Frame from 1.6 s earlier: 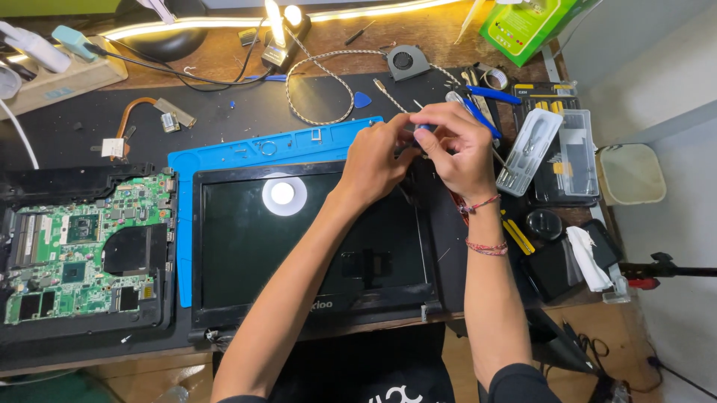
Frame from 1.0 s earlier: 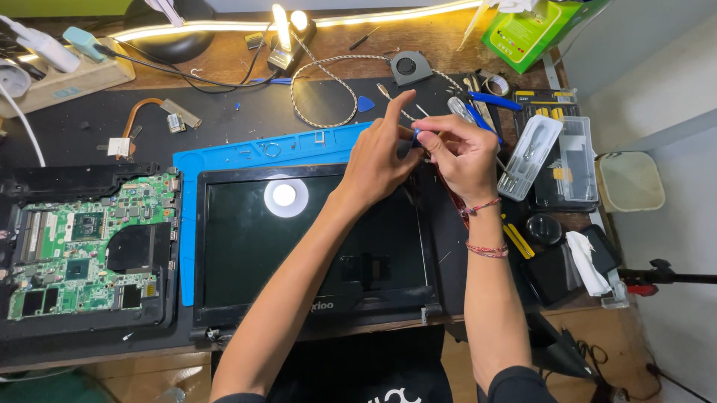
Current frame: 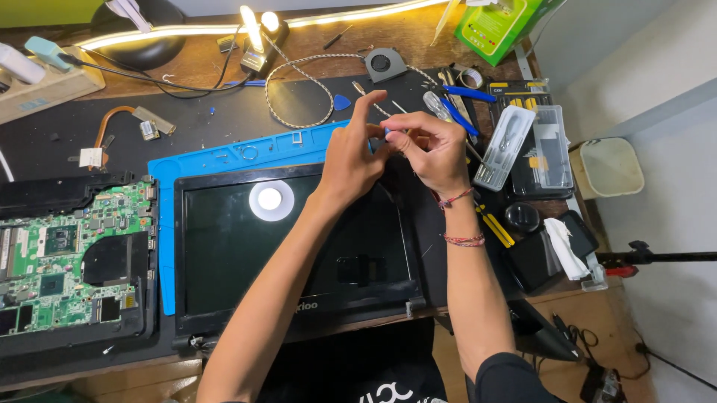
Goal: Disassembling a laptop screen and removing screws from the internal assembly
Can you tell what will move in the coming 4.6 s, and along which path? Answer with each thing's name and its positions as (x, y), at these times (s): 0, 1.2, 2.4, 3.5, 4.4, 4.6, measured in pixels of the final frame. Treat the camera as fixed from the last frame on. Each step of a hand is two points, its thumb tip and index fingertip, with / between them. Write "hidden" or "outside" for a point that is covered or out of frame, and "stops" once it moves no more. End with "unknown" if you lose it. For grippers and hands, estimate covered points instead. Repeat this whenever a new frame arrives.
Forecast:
black Axioo laptop screen: (294, 249) (294, 249) (294, 249) (294, 249) (283, 260) (282, 260)
blue precision screwdriver: (388, 133) (396, 131) (398, 128) (375, 138) (291, 292) (287, 312)
left hand: (392, 148)/(386, 95) (399, 150)/(393, 111) (396, 151)/(397, 116) (247, 230)/(235, 199) (213, 386)/(185, 323) (208, 395)/(192, 326)
right hand: (386, 132)/(388, 122) (393, 130)/(400, 128) (388, 128)/(407, 129) (390, 129)/(398, 122) (302, 291)/(273, 271) (278, 335)/(269, 305)

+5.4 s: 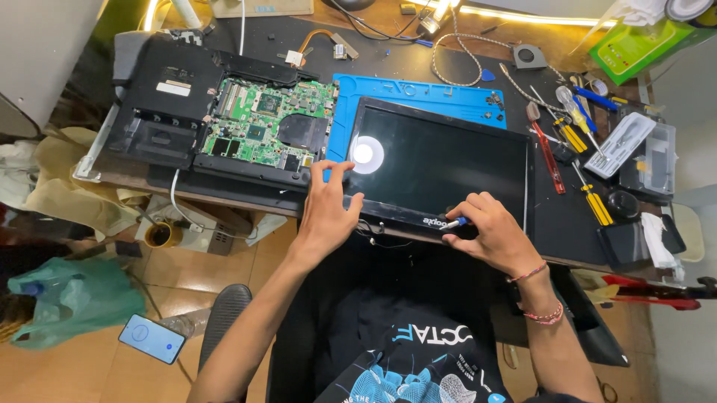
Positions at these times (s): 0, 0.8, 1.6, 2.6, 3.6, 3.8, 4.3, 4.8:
black Axioo laptop screen: (439, 174) (449, 170) (492, 67) (607, 74) (648, 98) (640, 95) (620, 88) (549, 82)
blue precision screwdriver: (456, 224) (428, 239) (562, 131) (656, 159) (705, 200) (694, 199) (681, 199) (611, 204)
left hand: (359, 198)/(352, 168) (357, 176)/(345, 147) (317, 163)/(323, 149) (404, 169)/(401, 167) (489, 165)/(494, 162) (505, 199)/(507, 195) (501, 195)/(500, 196) (472, 148)/(463, 156)
right hand: (446, 237)/(452, 219) (418, 211)/(405, 195) (518, 103)/(513, 93) (616, 122)/(617, 109) (678, 164)/(687, 196) (674, 152)/(659, 136) (635, 155)/(643, 167) (560, 184)/(571, 152)

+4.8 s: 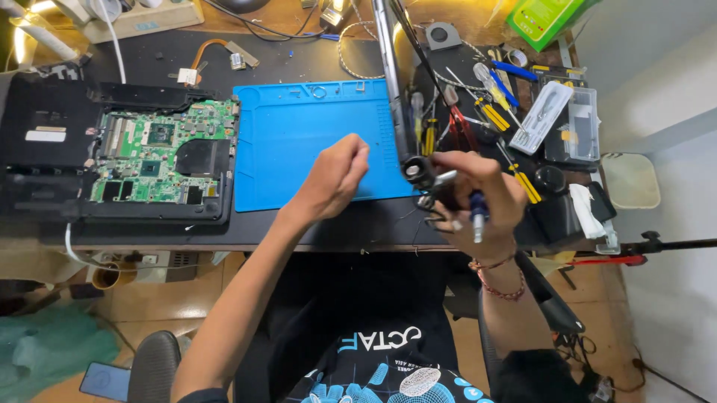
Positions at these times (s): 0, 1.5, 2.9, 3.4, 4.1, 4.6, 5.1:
black Axioo laptop screen: (401, 84) (363, 162) stops
blue precision screwdriver: (478, 213) (314, 215) (268, 192) (267, 193) (261, 191) (244, 197) (238, 197)
left hand: (366, 154)/(362, 162) (239, 195)/(240, 186) (231, 185)/(229, 176) (231, 188)/(229, 179) (229, 191)/(214, 157) (221, 205)/(236, 194) (223, 206)/(241, 200)
right hand: (425, 197)/(436, 158) (313, 219)/(290, 201) (267, 197)/(258, 185) (265, 196)/(255, 185) (255, 196)/(243, 183) (243, 199)/(236, 197) (236, 200)/(231, 198)

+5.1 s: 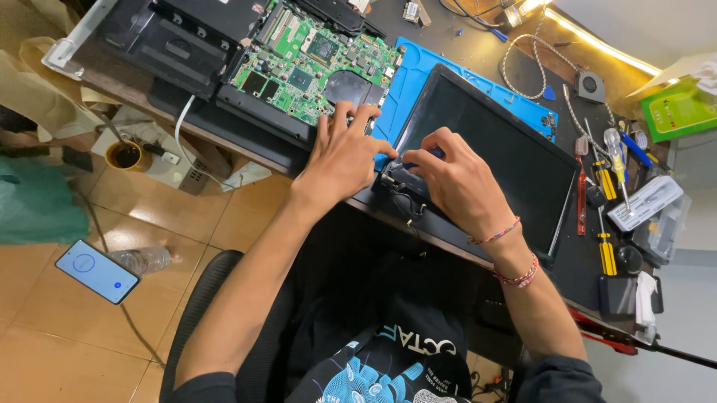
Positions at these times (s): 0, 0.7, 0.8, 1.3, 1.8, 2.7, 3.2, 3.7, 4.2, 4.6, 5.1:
blue precision screwdriver: (419, 162) (406, 156) (402, 152) (420, 145) (413, 149) (410, 147) (418, 142) stops
left hand: (367, 158)/(387, 160) (376, 167)/(386, 159) (394, 171)/(391, 158) (408, 158)/(404, 151) (412, 160)/(403, 152) (409, 162)/(402, 156) (414, 153)/(407, 151) (413, 154)/(403, 154) (421, 154)/(409, 150) (416, 161)/(424, 131) (411, 162)/(429, 122)
right hand: (413, 164)/(410, 160) (398, 161)/(411, 154) (400, 152)/(412, 145) (410, 157)/(422, 141) (412, 152)/(421, 144) (409, 148)/(410, 140) (412, 147)/(421, 139) (405, 154)/(416, 145) (412, 153)/(425, 146) (415, 150)/(416, 149) (405, 153)/(425, 147)

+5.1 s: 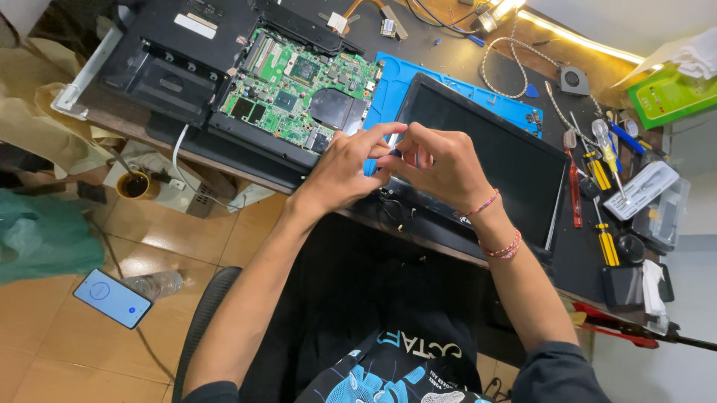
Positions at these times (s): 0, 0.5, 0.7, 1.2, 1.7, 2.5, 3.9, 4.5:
blue precision screwdriver: (395, 153) (493, 157) (555, 176) (671, 202) (669, 210) (672, 222) (642, 211) (610, 216)
small metal screwdriver bit: hidden (458, 165) (514, 179) (576, 202) (615, 209) (631, 224) hidden hidden
left hand: (392, 168)/(404, 129) (437, 186)/(449, 152) (510, 196)/(513, 173) (575, 206)/(571, 205) (612, 216)/(605, 213) (615, 221)/(614, 219) (654, 202)/(645, 203) (572, 202)/(558, 198)
right hand: (385, 160)/(402, 153) (513, 145)/(517, 151) (587, 163)/(584, 174) outside/(697, 203) (714, 199)/(694, 202) (697, 221)/(693, 215) (625, 214)/(618, 214) (581, 216)/(589, 219)

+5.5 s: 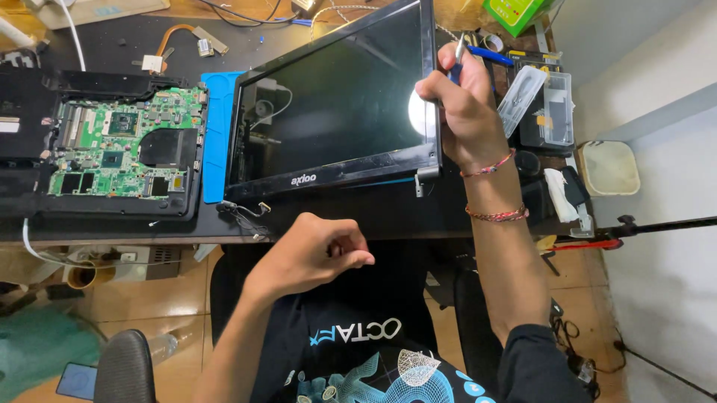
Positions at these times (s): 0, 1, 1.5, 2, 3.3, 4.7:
black Axioo laptop screen: (330, 106) (347, 99) (342, 98) (334, 70) (227, 80) (218, 95)
blue precision screwdriver: (456, 67) (459, 63) (468, 99) (468, 124) (454, 129) (433, 128)
left hand: (371, 256)/(362, 256) (398, 208)/(382, 182) (360, 142)/(388, 156) (363, 110)/(381, 110) (319, 124)/(316, 116) (309, 125)/(305, 129)
right hand: (422, 85)/(448, 68) (426, 80)/(451, 66) (475, 58)/(463, 84) (451, 104)/(463, 117) (431, 136)/(447, 134) (415, 138)/(412, 130)

